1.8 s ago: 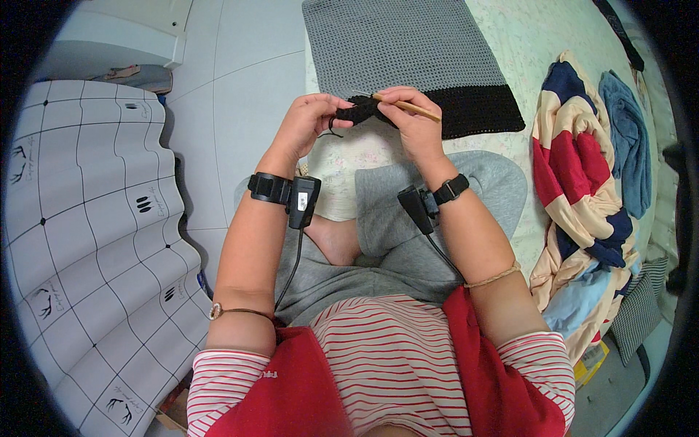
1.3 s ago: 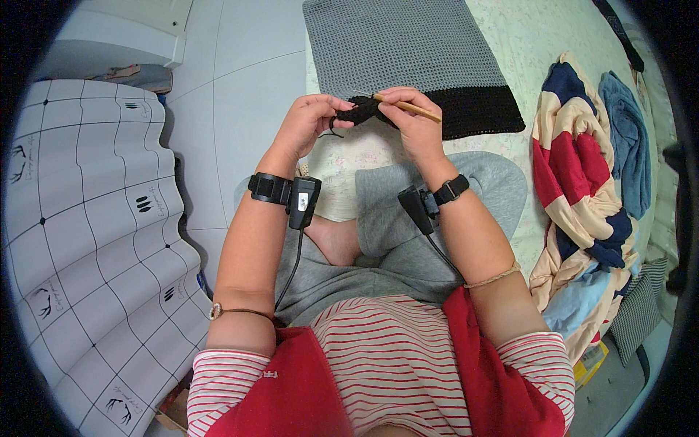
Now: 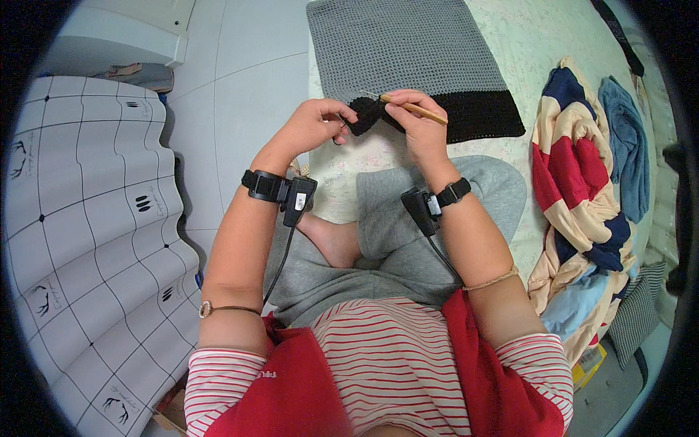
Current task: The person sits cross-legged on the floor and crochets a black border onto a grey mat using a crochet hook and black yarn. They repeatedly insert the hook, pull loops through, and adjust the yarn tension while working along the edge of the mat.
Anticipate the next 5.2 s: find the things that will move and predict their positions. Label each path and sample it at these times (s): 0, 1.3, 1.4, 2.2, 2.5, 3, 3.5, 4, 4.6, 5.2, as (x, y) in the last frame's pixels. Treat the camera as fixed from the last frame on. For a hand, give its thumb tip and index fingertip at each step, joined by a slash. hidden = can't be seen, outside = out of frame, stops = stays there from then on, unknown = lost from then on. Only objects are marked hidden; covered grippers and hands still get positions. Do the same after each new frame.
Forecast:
grey crocheted mat with black border: (408, 63) (411, 62) (411, 61) (416, 59) (416, 57) (418, 57) (409, 107) (373, 223) (379, 215) (374, 213)
wooden-handled crochet hook: (412, 107) (409, 107) (409, 106) (414, 108) (414, 108) (414, 108) (450, 158) (436, 229) (438, 218) (430, 234)
black yarn strand: (343, 121) (335, 109) (333, 110) (341, 127) (346, 86) (371, 95) (382, 140) (370, 215) (366, 200) (356, 196)
left hand: (341, 126)/(351, 123) (339, 117)/(343, 107) (334, 114)/(338, 102) (356, 71)/(370, 63) (294, 60)/(318, 46) (370, 114)/(374, 101) (377, 165)/(395, 150) (380, 264)/(383, 197) (388, 250)/(379, 176) (360, 222)/(367, 177)
right hand: (388, 109)/(392, 102) (388, 110)/(391, 102) (389, 110)/(391, 102) (392, 110)/(395, 103) (390, 109)/(395, 102) (394, 108)/(398, 101) (424, 164)/(437, 159) (418, 237)/(431, 214) (427, 224)/(429, 202) (406, 230)/(404, 219)

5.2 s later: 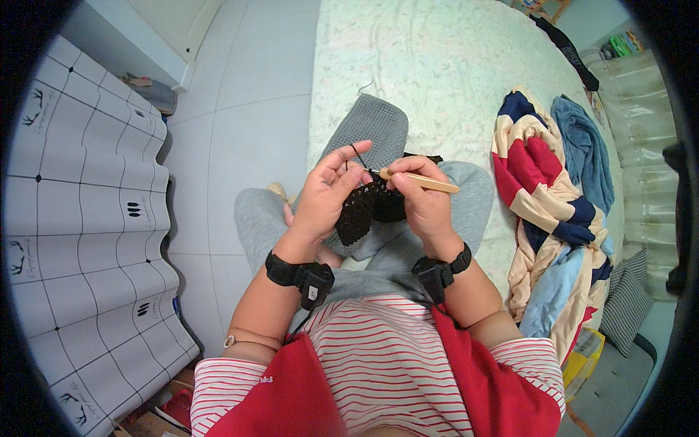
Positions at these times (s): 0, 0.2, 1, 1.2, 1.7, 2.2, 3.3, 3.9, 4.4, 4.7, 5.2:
wooden-handled crochet hook: (414, 179) (406, 179) (410, 167) (404, 166) (410, 166) (416, 177) (411, 172) (410, 168) (406, 161) (415, 165) (417, 167)
black yarn strand: (358, 154) (356, 158) (355, 143) (351, 151) (352, 156) (350, 158) (340, 147) (352, 149) (354, 149) (355, 153) (345, 147)
left hand: (362, 168)/(365, 145) (353, 164)/(365, 147) (367, 184)/(358, 140) (359, 181)/(356, 144) (356, 184)/(357, 150) (353, 177)/(353, 149) (354, 164)/(343, 136) (364, 172)/(357, 139) (365, 180)/(358, 140) (365, 180)/(359, 142) (359, 173)/(347, 136)
right hand: (396, 176)/(394, 170) (383, 182)/(383, 170) (394, 164)/(388, 146) (400, 162)/(391, 148) (396, 164)/(391, 153) (394, 176)/(393, 167) (395, 167)/(388, 158) (406, 167)/(390, 155) (398, 159)/(392, 149) (404, 165)/(399, 153) (400, 166)/(399, 153)

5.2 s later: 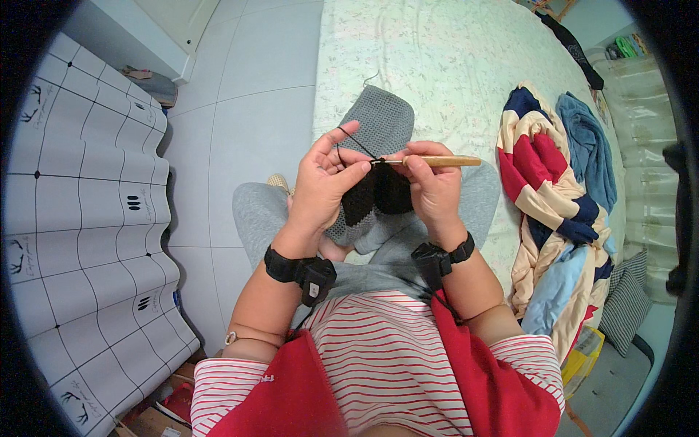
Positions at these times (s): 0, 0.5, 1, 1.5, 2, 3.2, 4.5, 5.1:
wooden-handled crochet hook: (427, 161) (413, 175) (398, 167) (416, 164) (406, 155) (413, 172) (414, 173) (418, 175)
left hand: (368, 165)/(355, 127) (362, 154)/(339, 121) (368, 153)/(360, 124) (362, 154)/(355, 123) (369, 152)/(355, 121) (370, 166)/(362, 125) stops
right hand: (409, 159)/(409, 146) (385, 168)/(387, 156) (384, 165)/(383, 149) (411, 160)/(397, 152) (395, 150)/(387, 134) (393, 177)/(390, 166) (401, 176)/(395, 165) (407, 180)/(401, 172)

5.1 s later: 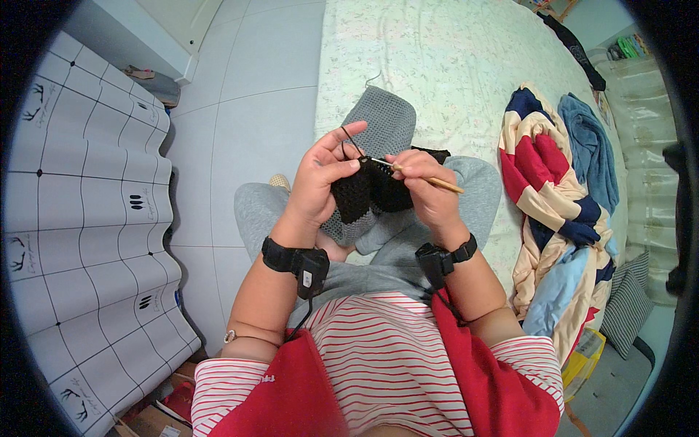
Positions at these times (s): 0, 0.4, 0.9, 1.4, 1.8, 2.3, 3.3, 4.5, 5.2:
grey crocheted mat with black border: (375, 162) (377, 162) (378, 163) (377, 162) (379, 165) (378, 163) (385, 165) (388, 159) (387, 158)
wooden-handled crochet hook: (418, 176) (416, 161) (405, 157) (420, 176) (417, 169) (409, 157) (418, 160) (445, 161) (445, 162)
black yarn strand: (351, 139) (353, 136) (349, 128) (358, 137) (362, 135) (357, 130) (365, 130) stops
left hand: (360, 163)/(363, 127) (370, 165)/(365, 126) (372, 154)/(359, 122) (367, 161)/(369, 129) (373, 159)/(373, 123) (372, 155)/(359, 119) (380, 162)/(370, 121) stops
right hand: (407, 180)/(402, 173) (416, 158)/(404, 147) (400, 157)/(392, 144) (402, 180)/(402, 172) (409, 170)/(403, 158) (407, 156)/(402, 141) (401, 154)/(395, 140) (441, 159)/(436, 147) (437, 159)/(432, 147)

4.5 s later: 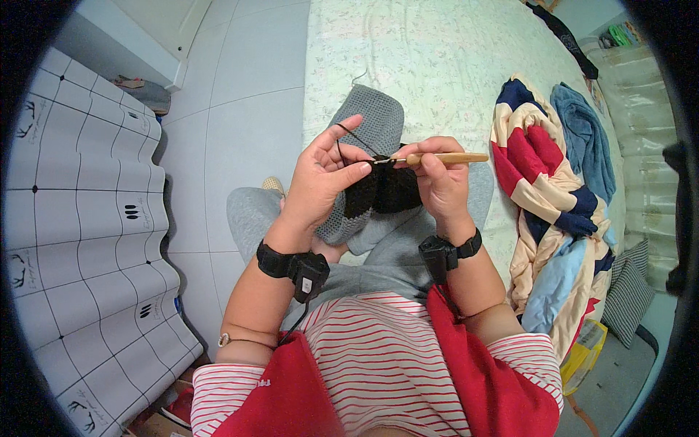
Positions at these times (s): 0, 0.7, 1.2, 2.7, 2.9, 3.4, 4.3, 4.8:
wooden-handled crochet hook: (431, 158) (432, 159) (422, 176) (415, 147) (419, 146) (416, 150) (424, 173) (407, 150)
right hand: (427, 157)/(422, 145) (423, 157)/(418, 145) (399, 166)/(395, 157) (410, 143)/(400, 136) (419, 142)/(407, 134) (414, 148)/(406, 139) (407, 176)/(405, 168) (404, 145)/(395, 129)

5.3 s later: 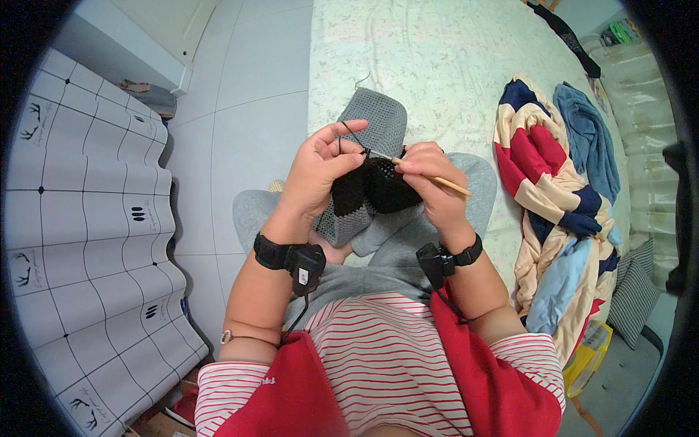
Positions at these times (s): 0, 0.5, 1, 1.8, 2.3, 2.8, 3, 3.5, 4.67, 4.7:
wooden-handled crochet hook: (424, 174) (423, 170) (420, 171) (413, 163) (413, 170) (421, 168) (420, 155) (423, 146) stops
black yarn strand: (352, 133) (354, 136) (353, 136) (354, 134) (355, 139) (363, 141) (362, 140) (370, 140) (365, 136) (365, 136)
left hand: (364, 159)/(365, 124) (362, 162)/(369, 127) (359, 163)/(367, 126) (371, 161)/(362, 121) (370, 163)/(367, 131) (373, 161)/(377, 136) (364, 152)/(373, 134) (370, 172)/(376, 138) (385, 172)/(360, 115) (387, 172)/(358, 112)
right hand: (403, 177)/(401, 169) (413, 172)/(408, 165) (406, 174)/(402, 167) (408, 160)/(399, 147) (398, 175)/(396, 167) (409, 170)/(403, 157) (410, 150)/(398, 138) (408, 144)/(401, 135) (428, 144)/(423, 133) (428, 144)/(423, 133)

